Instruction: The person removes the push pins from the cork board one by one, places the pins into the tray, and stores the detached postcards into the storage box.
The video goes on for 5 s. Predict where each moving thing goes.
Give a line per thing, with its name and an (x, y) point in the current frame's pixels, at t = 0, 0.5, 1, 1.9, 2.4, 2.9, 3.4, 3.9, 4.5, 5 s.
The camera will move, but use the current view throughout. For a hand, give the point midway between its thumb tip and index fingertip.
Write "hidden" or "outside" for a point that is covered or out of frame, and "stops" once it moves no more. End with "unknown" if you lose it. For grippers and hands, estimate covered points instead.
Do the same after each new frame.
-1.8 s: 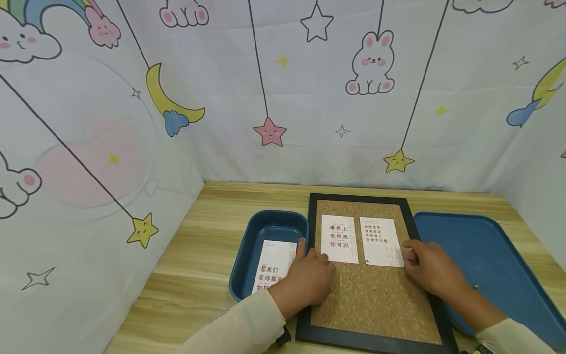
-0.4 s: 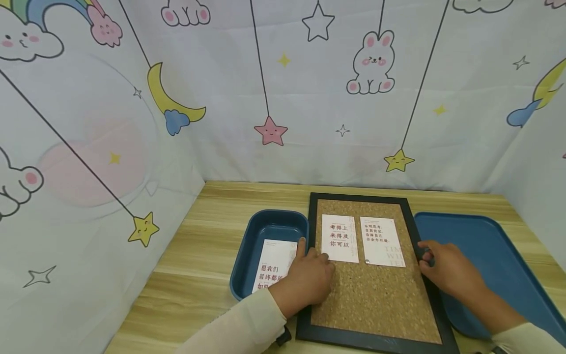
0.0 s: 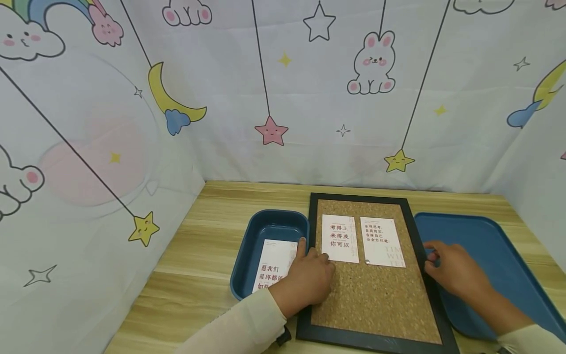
right hand: (416, 253) (421, 253) (423, 253) (389, 251) (371, 250) (354, 253) (349, 253) (349, 256) (348, 249) (348, 242)

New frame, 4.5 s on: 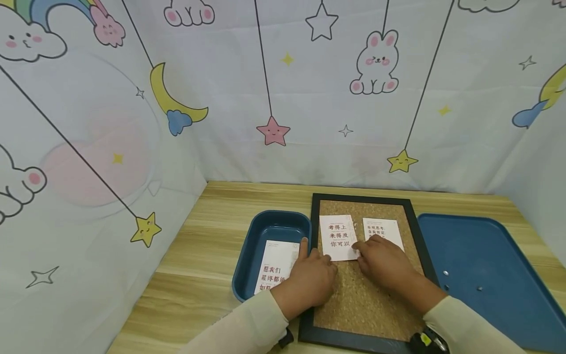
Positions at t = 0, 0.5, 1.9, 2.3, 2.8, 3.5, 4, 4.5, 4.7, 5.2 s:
white postcard with three lines of large red characters: (339, 238) (339, 233) (348, 231) (347, 232) (346, 235) (343, 238) (341, 241) (337, 245) stops
left hand: (326, 277) (326, 278) (325, 262) (314, 258) (299, 255) (279, 253) (265, 249) (252, 241) (247, 239) (242, 240)
right hand: (351, 251) (351, 243) (360, 246) (360, 247) (360, 250) (357, 255) (355, 258) (353, 261) stops

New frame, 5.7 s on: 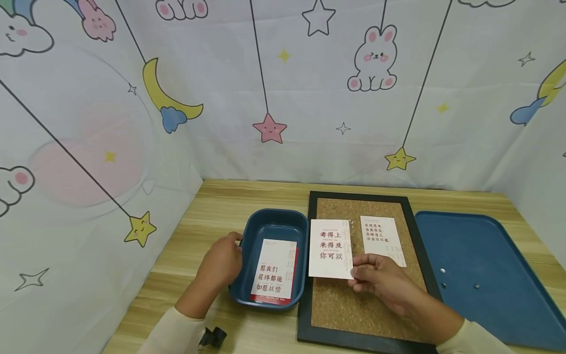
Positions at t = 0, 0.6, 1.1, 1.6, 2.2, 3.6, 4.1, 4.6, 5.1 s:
white postcard with three lines of large red characters: (331, 249) (325, 250) (316, 251) (308, 253) (297, 257) (282, 261) (265, 277) stops
right hand: (346, 266) (341, 267) (334, 265) (328, 265) (320, 267) (305, 269) (301, 273) (304, 274) (312, 271)

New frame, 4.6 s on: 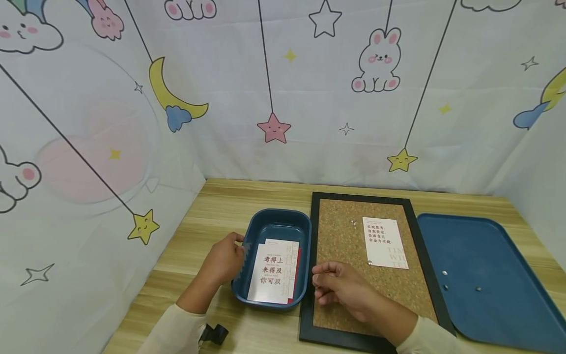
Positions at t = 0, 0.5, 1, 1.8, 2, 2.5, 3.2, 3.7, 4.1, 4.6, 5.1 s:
left hand: (239, 242) (239, 240) (237, 237) (254, 238) (264, 241) (293, 258) (314, 273) (324, 281) (333, 288) (343, 294) (350, 299)
right hand: (307, 273) (314, 271) (324, 268) (340, 264) (344, 263) (351, 261) (362, 255) (365, 257) (363, 260) stops

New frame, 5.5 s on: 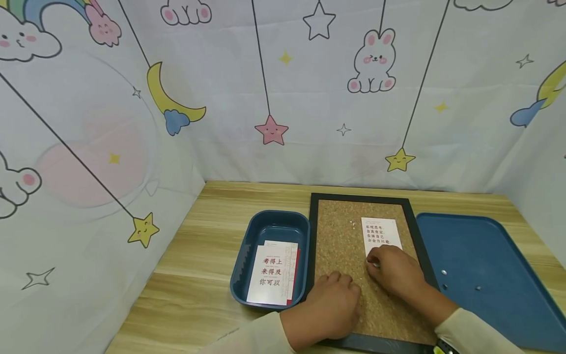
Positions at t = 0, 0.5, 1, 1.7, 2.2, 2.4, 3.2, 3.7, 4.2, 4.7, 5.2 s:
silver push pin: (368, 262) (368, 262) (369, 262) (374, 259) (377, 256) (381, 255) (402, 253) (416, 252) (431, 255) (442, 256) (450, 259)
left hand: (349, 299) (349, 298) (350, 295) (354, 290) (356, 287) (357, 286) (359, 285) (359, 284) stops
right hand: (361, 263) (362, 264) (365, 262) (369, 261) (372, 258) (375, 257) (395, 254) (408, 253) (424, 255) (434, 257) (442, 260)

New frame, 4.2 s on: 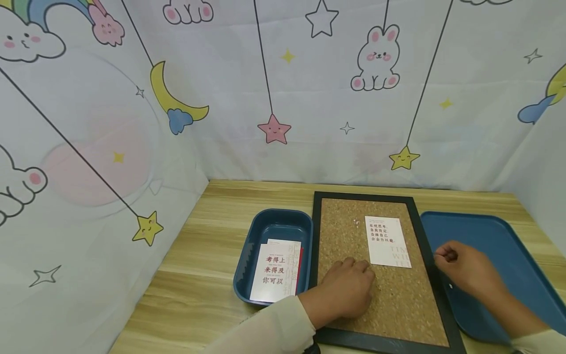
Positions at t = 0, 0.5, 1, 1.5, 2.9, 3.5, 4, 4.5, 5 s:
silver push pin: (435, 255) (447, 256) (456, 259) (456, 260) hidden hidden hidden hidden hidden
right hand: (428, 255) (439, 257) (447, 259) (448, 260) (418, 252) (406, 253) (403, 251) stops

